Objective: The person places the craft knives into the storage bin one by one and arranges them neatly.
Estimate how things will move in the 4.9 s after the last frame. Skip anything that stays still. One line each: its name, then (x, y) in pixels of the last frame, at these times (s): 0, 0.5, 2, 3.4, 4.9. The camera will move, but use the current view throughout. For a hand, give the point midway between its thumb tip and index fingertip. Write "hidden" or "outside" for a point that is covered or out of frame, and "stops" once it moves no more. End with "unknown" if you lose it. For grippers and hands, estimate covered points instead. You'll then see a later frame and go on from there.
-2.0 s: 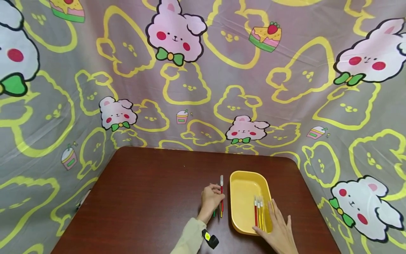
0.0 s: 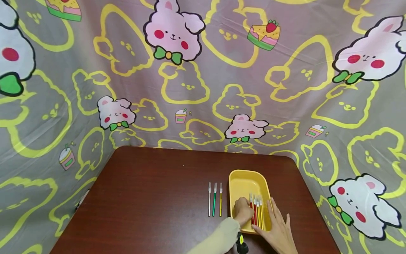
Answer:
left hand: (251, 210) (253, 210) (244, 195) (214, 193) (210, 195)

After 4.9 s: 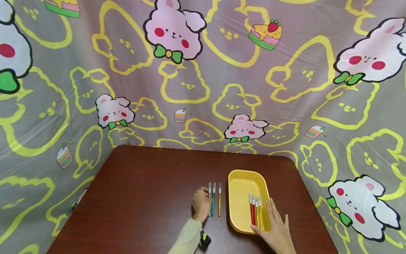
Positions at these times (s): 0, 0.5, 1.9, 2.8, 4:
silver craft knife: (209, 198) (209, 198) (220, 192) (238, 196) (247, 209)
left hand: (209, 195) (208, 196) (221, 191) (239, 195) (245, 206)

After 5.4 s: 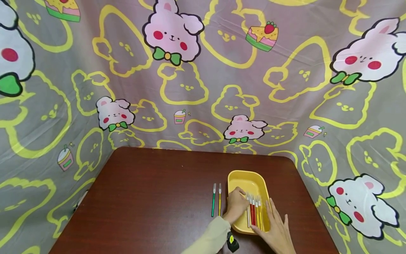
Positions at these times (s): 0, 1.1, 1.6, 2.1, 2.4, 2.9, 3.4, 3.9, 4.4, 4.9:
green craft knife: (214, 200) (214, 200) (214, 200) (213, 200) (212, 199) (213, 199) (221, 193) (237, 198) (245, 203) (246, 209)
left hand: (246, 199) (210, 194) (211, 197) (214, 198) (212, 198) (214, 196) (221, 192) (237, 195) (243, 203) (247, 208)

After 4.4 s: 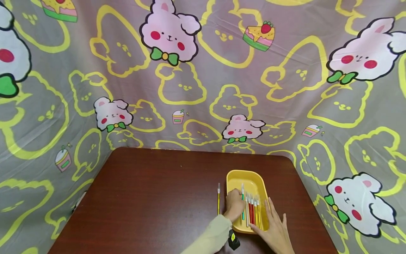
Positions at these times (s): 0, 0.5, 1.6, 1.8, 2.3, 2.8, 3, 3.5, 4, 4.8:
left hand: (241, 202) (245, 207) (245, 202) (246, 199) (236, 189) (222, 188) (219, 190) (216, 194) (218, 198) (217, 199)

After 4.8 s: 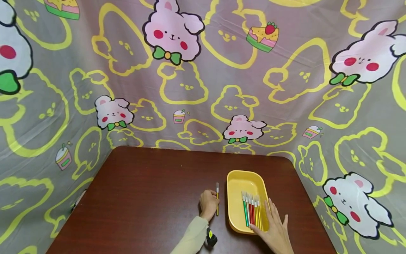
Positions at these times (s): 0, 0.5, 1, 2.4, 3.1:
gold craft knife: (218, 199) (217, 198) (221, 192) (244, 209) hidden
left hand: (217, 199) (219, 198) (222, 192) (244, 207) unknown

